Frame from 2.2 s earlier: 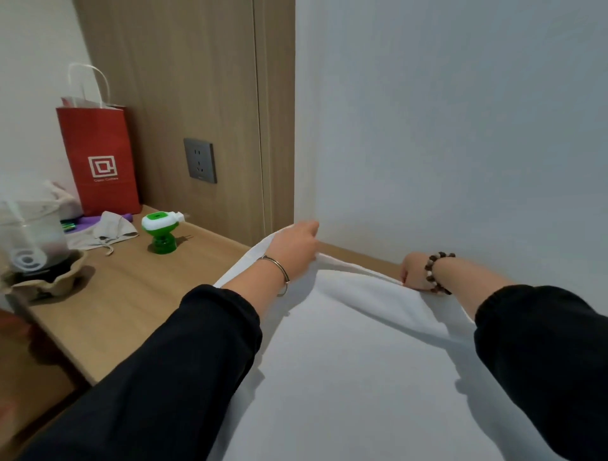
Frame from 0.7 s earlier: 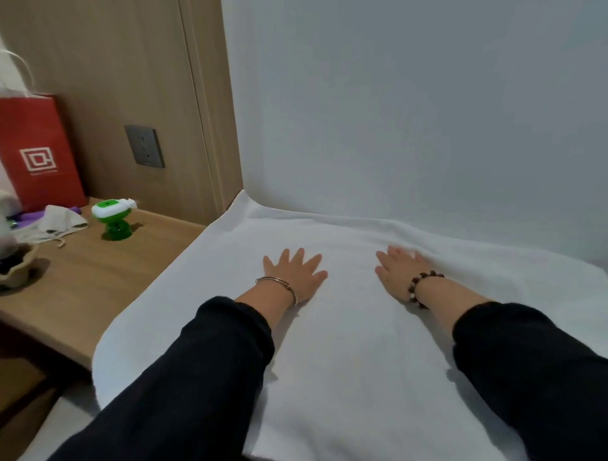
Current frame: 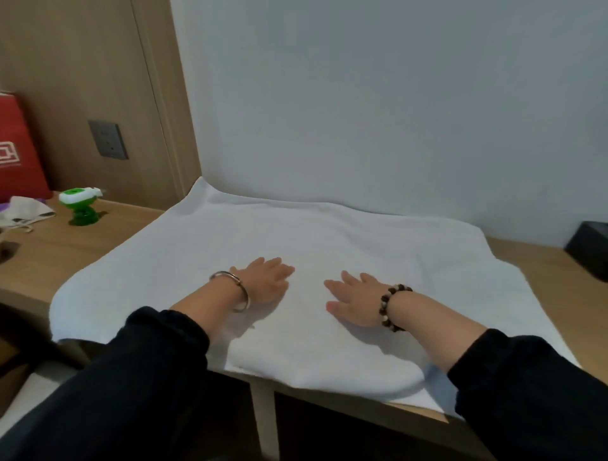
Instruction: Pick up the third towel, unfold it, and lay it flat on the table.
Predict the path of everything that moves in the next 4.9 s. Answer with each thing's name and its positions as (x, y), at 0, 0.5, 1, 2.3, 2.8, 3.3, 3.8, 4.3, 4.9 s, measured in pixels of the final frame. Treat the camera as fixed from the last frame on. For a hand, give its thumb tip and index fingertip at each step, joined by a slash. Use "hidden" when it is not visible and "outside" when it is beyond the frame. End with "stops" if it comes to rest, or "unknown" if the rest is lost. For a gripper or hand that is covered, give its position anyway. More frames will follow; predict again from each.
white towel: (313, 285) (286, 284) (296, 282) (324, 275) (330, 285) stops
left hand: (285, 278)/(291, 267) (359, 276)/(347, 259) (385, 278)/(386, 256) (391, 269)/(395, 252) (385, 306)/(386, 284) (407, 364)/(411, 329) (382, 334)/(379, 304) (302, 299)/(297, 274) (208, 285)/(205, 265)
right hand: (327, 301)/(327, 281) (391, 275)/(392, 268) (458, 232)/(468, 228) (430, 258)/(437, 255) (429, 282)/(432, 269) (458, 342)/(458, 312) (479, 328)/(495, 304) (391, 321)/(384, 293) (259, 274)/(266, 260)

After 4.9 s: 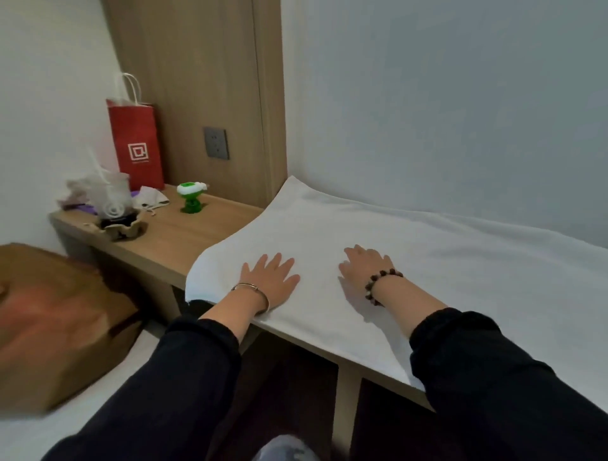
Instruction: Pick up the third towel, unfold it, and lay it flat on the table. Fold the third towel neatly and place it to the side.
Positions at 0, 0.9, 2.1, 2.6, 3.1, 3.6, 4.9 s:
white towel: (418, 285) (379, 272) (432, 328) (439, 332) (439, 310) (435, 292) (439, 331)
left hand: (295, 274)/(291, 256) (232, 254)/(224, 256) (389, 268)/(367, 273) (427, 311)/(412, 279) (432, 278)/(433, 259) (405, 252)/(421, 240) (393, 307)/(395, 281)
right hand: (344, 269)/(348, 257) (329, 271)/(334, 256) (437, 296)/(447, 311) (487, 302)/(486, 307) (515, 283)/(493, 260) (510, 260)/(503, 265) (478, 325)/(480, 298)

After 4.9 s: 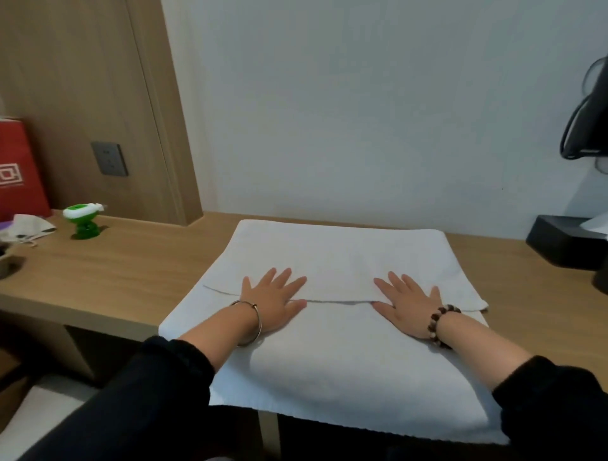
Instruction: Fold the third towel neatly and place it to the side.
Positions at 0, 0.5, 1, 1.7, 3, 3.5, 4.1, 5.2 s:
white towel: (342, 314) (316, 311) (319, 311) (319, 310) (321, 307) (327, 305) (341, 299) (342, 299)
left hand: (303, 300)/(304, 276) (346, 269)/(339, 256) (351, 272)/(345, 254) (344, 272)/(341, 257) (365, 300)/(376, 273) (284, 287)/(282, 266) (320, 270)/(311, 252) (261, 283)/(279, 270)
right hand: (372, 302)/(375, 279) (389, 253)/(382, 268) (426, 231)/(420, 236) (430, 249)/(444, 237) (387, 280)/(388, 261) (392, 274)/(390, 259) (366, 269)/(364, 250) (429, 270)/(410, 261)

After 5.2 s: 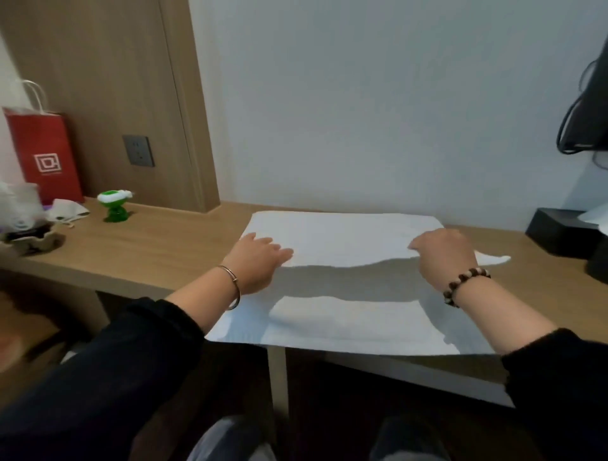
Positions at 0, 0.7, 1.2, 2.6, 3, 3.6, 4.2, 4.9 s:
white towel: (347, 276) (347, 248) (349, 248) (345, 248) stops
left hand: (275, 259)/(291, 250) (300, 258)/(295, 242) (263, 222)/(277, 225) (301, 279)/(298, 283) (294, 288)/(293, 292) (298, 290)/(295, 295) (302, 295)/(301, 296) (243, 292)/(248, 282)
right hand: (427, 251)/(410, 244) (396, 259)/(388, 244) (439, 226)/(427, 219) (364, 267)/(349, 258) (361, 280)/(351, 280) (357, 285)/(356, 286) (354, 292)/(362, 294) (308, 266)/(307, 252)

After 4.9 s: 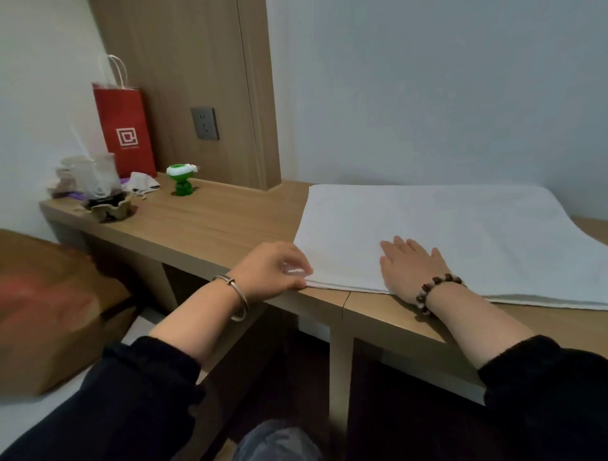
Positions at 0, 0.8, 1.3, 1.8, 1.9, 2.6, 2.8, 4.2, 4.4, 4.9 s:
white towel: (437, 238) (437, 239) (438, 242) (445, 241) (443, 240) (425, 236) (425, 236) (407, 238) stops
left hand: (307, 279)/(312, 268) (293, 274)/(293, 281) (293, 274)/(292, 278) (341, 249)/(330, 256) (381, 249)/(375, 243) (380, 252)/(374, 248) (438, 270)/(439, 250) (472, 300)/(468, 296) (470, 296)/(464, 297) (485, 302)/(468, 297)
right hand: (384, 254)/(382, 238) (387, 253)/(384, 239) (381, 256)/(382, 241) (407, 272)/(416, 248) (409, 271)/(416, 248) (461, 286)/(449, 260) (469, 294)/(455, 267) (526, 293)/(516, 296) (527, 300)/(522, 308) (547, 270)/(542, 278)

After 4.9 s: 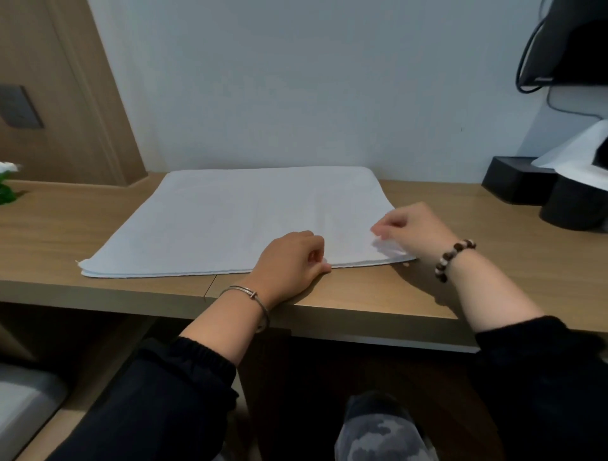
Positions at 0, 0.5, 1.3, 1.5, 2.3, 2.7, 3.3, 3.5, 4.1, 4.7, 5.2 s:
left hand: (332, 262)/(319, 261) (339, 256)/(330, 256) (330, 252)/(327, 256) (328, 254)/(321, 260) (309, 252)/(303, 236) (301, 210)/(298, 207) (325, 204)/(319, 191) (327, 205)/(324, 190) (327, 207)/(318, 191) (317, 213)/(316, 198) (296, 215)/(292, 200)
right hand: (372, 227)/(370, 233) (410, 242)/(417, 252) (412, 250)/(418, 256) (413, 248)/(417, 256) (350, 236)/(357, 219) (364, 216)/(374, 229) (351, 205)/(351, 197) (389, 182)/(390, 178) (364, 189)/(373, 180) (348, 211)/(338, 199) (334, 227)/(336, 197)

